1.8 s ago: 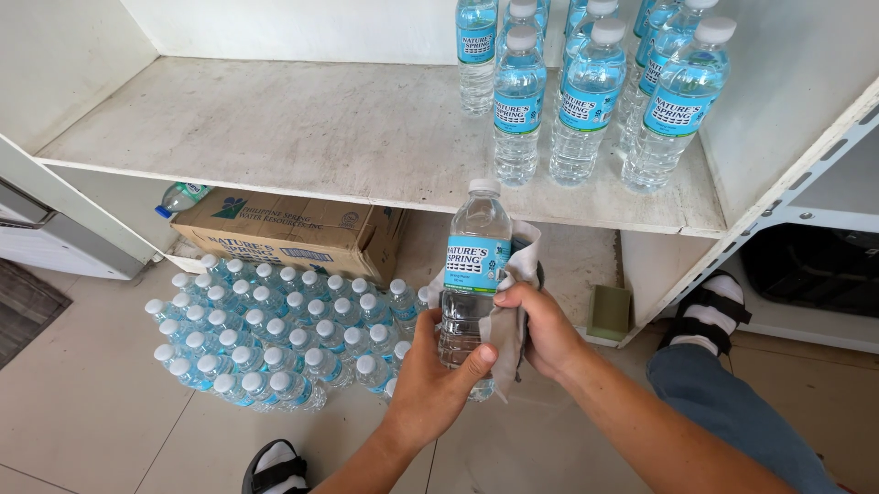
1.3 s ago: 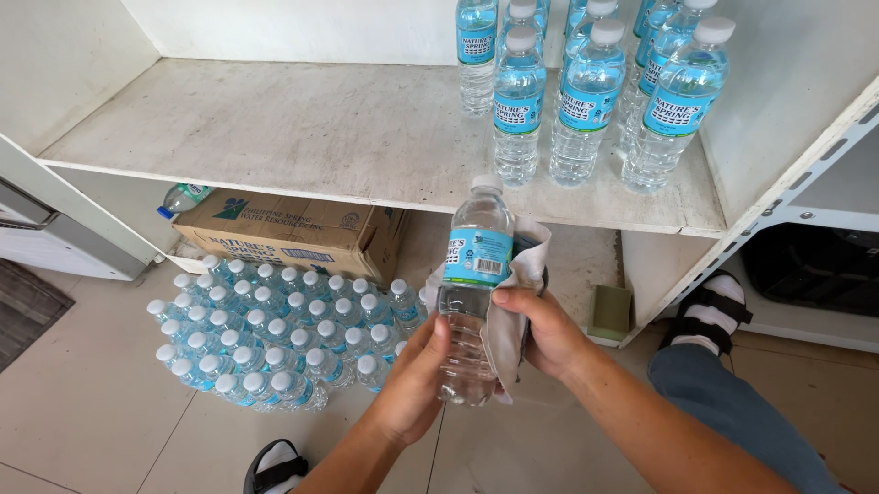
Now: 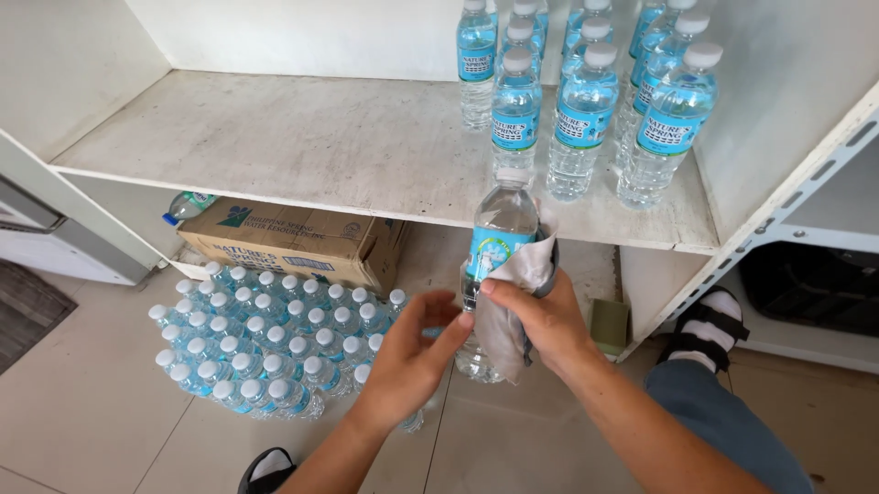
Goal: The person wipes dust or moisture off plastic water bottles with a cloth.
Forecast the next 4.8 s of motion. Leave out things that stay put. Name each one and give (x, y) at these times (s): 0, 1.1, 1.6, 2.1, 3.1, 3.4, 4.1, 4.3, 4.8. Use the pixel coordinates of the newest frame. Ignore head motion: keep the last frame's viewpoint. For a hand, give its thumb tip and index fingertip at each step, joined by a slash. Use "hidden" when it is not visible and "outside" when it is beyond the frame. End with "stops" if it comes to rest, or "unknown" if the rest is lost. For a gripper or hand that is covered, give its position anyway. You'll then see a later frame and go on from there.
clear water bottle with blue label: (496, 274) (437, 242) (483, 275) (439, 249) (440, 249) (440, 253) (461, 242) (466, 254) (459, 250)
grey and white cloth: (516, 309) (511, 336) (513, 321) (505, 332) (506, 342) (503, 340) (494, 313) (507, 325) (516, 314)
left hand: (465, 320)/(451, 297) (386, 164)/(395, 161) (490, 203)/(483, 194) (414, 169)/(408, 172) (417, 167)/(410, 170) (404, 169)/(411, 161) (466, 182)/(449, 180) (459, 193)/(461, 187) (429, 178)/(448, 173)
right hand: (492, 286)/(491, 267) (499, 318)/(495, 298) (486, 309)/(491, 271) (476, 338)/(476, 306) (483, 340)/(477, 301) (491, 308)/(459, 301) (460, 309)/(480, 266) (475, 318)/(475, 282) (505, 273)/(483, 272)

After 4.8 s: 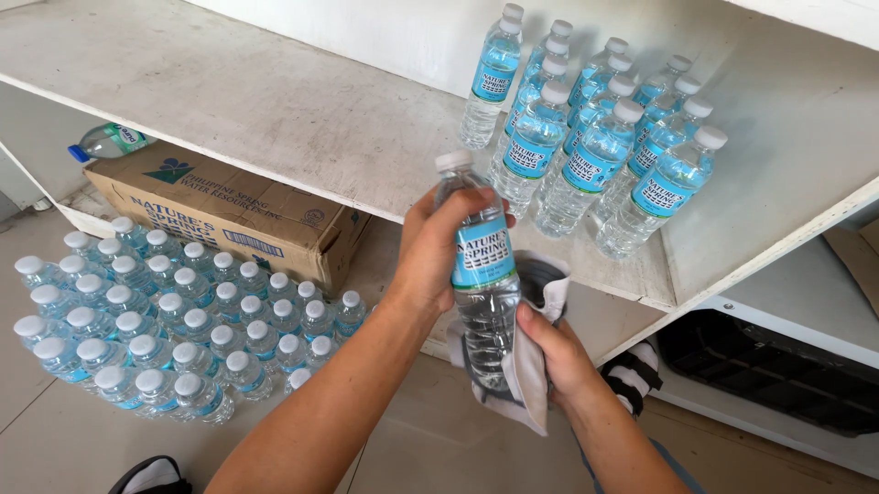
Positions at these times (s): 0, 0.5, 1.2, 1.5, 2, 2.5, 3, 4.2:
clear water bottle with blue label: (483, 274) (456, 251) (462, 254) (460, 256) (452, 255) (507, 294) (539, 312) (494, 264)
grey and white cloth: (523, 350) (531, 334) (532, 315) (536, 302) (532, 317) (523, 345) (568, 324) (537, 339)
left hand: (484, 196)/(494, 193) (406, 163)/(422, 170) (424, 181)/(427, 188) (421, 180)/(426, 187) (412, 179)/(420, 177) (560, 263)/(517, 216) (571, 302)/(520, 261) (506, 301)/(479, 259)
right hand: (524, 307)/(489, 299) (499, 350)/(523, 263) (554, 322)/(529, 264) (516, 314)/(525, 261) (509, 329)/(519, 273) (523, 314)/(509, 291) (574, 288)/(557, 272) (529, 357)/(541, 288)

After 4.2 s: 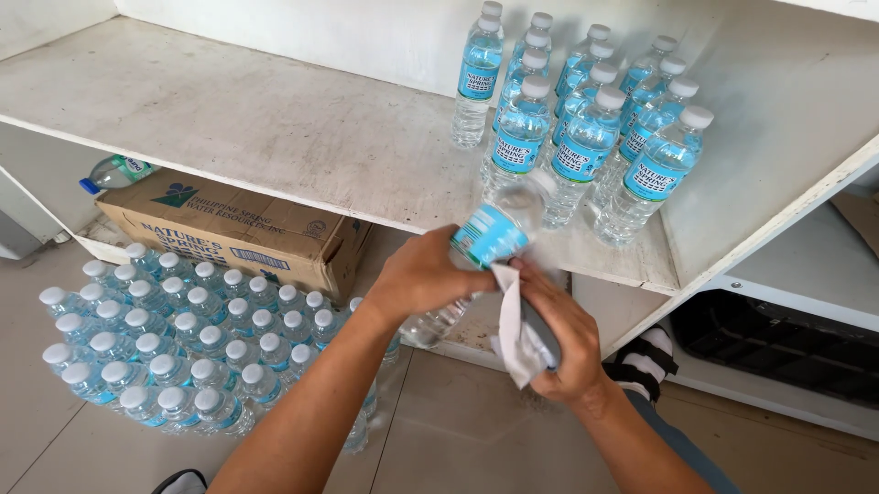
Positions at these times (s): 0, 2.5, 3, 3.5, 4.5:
clear water bottle with blue label: (478, 258) (459, 110) (471, 107) stops
grey and white cloth: (525, 329) hidden hidden hidden (515, 383)
left hand: (493, 294)/(467, 255) (447, 174)/(439, 161) (471, 178)/(458, 156) (448, 185)/(441, 173) (416, 345)/(423, 326)

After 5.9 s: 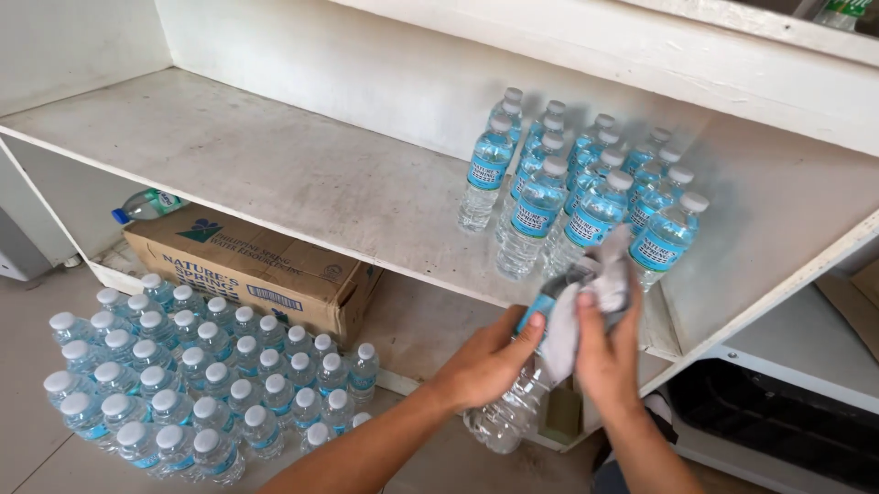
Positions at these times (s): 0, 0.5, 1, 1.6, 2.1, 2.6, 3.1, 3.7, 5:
grey and white cloth: (582, 299) (504, 374) (554, 377) (599, 314) (496, 404) (584, 351) (599, 335) (586, 338) (591, 339)
clear water bottle with blue label: (533, 360) (508, 309) (528, 348) (526, 364) (501, 315) (524, 370) (525, 394) (524, 393) (514, 393)
left hand: (540, 318)/(536, 333) (477, 272)/(505, 277) (512, 288)/(535, 308) (530, 297)/(535, 330) (467, 257)/(510, 288) (537, 304)/(526, 343) (566, 339)/(531, 369) (563, 343)/(521, 369) (553, 326)/(539, 367)
right hand: (587, 297)/(613, 262) (502, 423)/(507, 345) (519, 410)/(574, 337) (577, 331)/(588, 288) (520, 480)/(493, 379) (600, 321)/(557, 311) (597, 317)/(584, 311) (574, 332)/(568, 312) (587, 317)/(566, 313)

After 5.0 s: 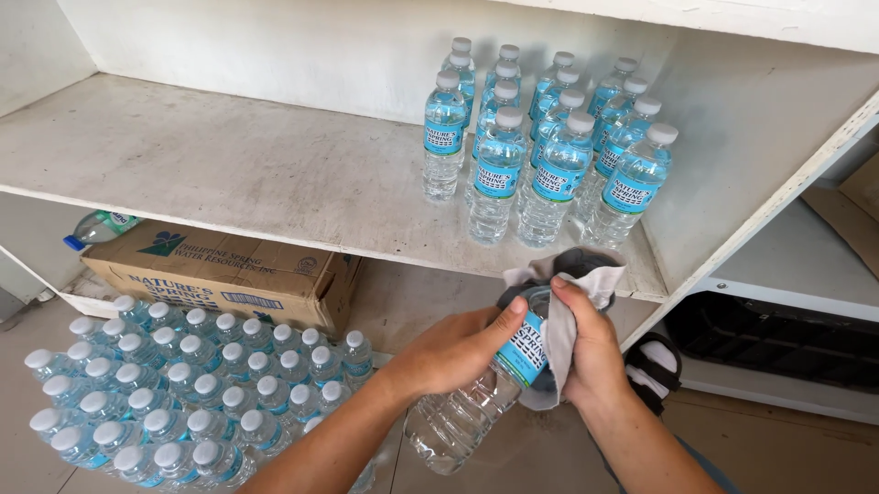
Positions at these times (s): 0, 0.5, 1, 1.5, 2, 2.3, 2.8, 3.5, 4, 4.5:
grey and white cloth: (566, 305) (553, 297) (467, 374) (525, 390) (585, 320) (630, 309) (547, 354) (651, 283) (474, 398) (637, 266)
clear water bottle with blue label: (492, 373) (493, 349) (433, 289) (512, 322) (559, 289) (555, 315) (530, 285) (556, 336) (502, 287) (545, 334)
left hand: (519, 301)/(516, 341) (481, 270)/(514, 314) (403, 243)/(437, 255) (524, 300)/(507, 278) (560, 351)/(516, 274) (537, 382)/(530, 302) (522, 329)/(512, 292) (529, 343)/(535, 336) (445, 278)/(502, 302) (513, 326)/(529, 347)
right hand: (559, 283)/(538, 280) (528, 316)/(557, 250) (442, 400)/(470, 309) (543, 331)/(499, 315) (614, 270)/(561, 267) (666, 257)/(588, 253) (544, 375)/(524, 340) (648, 288)/(627, 271) (444, 462)/(464, 366) (621, 278)/(628, 243)

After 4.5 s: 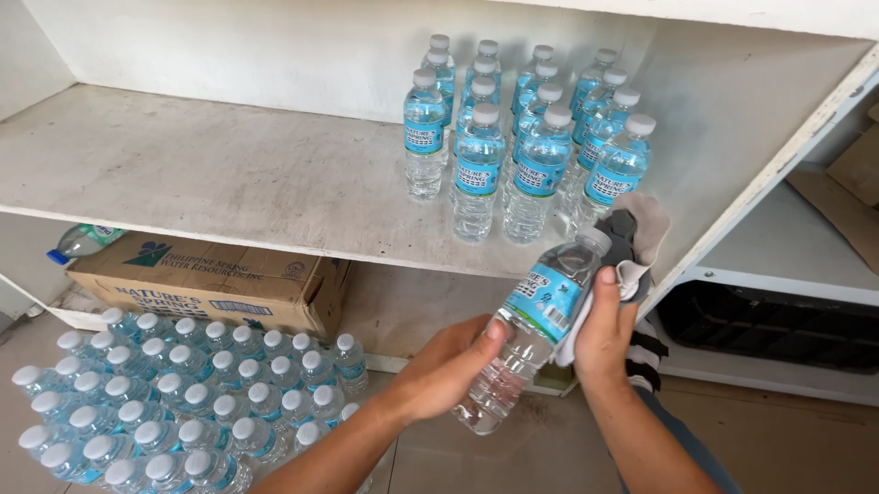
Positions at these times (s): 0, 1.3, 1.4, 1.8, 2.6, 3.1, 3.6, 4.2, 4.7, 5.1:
grey and white cloth: (621, 261) (472, 365) (469, 315) (378, 437) (434, 303) (434, 319) (427, 330) (451, 304) (431, 329) (417, 437)
clear water bottle with blue label: (530, 332) (467, 300) (439, 332) (354, 366) (399, 358) (417, 377) (412, 387) (426, 377) (420, 386) (414, 348)
left hand: (497, 325)/(516, 345) (425, 311)/(458, 328) (404, 318)/(446, 333) (301, 401)/(361, 383) (348, 356)/(410, 364) (366, 360)/(413, 372) (354, 356)/(413, 367) (367, 360)/(418, 360) (359, 359)/(426, 360) (347, 357)/(426, 354)
right hand: (606, 273)/(613, 239) (467, 418)/(464, 321) (464, 370)/(457, 280) outside/(354, 392) (426, 335)/(423, 267) (435, 373)/(421, 300) (430, 396)/(412, 326) (444, 343)/(437, 272) (437, 384)/(423, 312) outside/(399, 392)

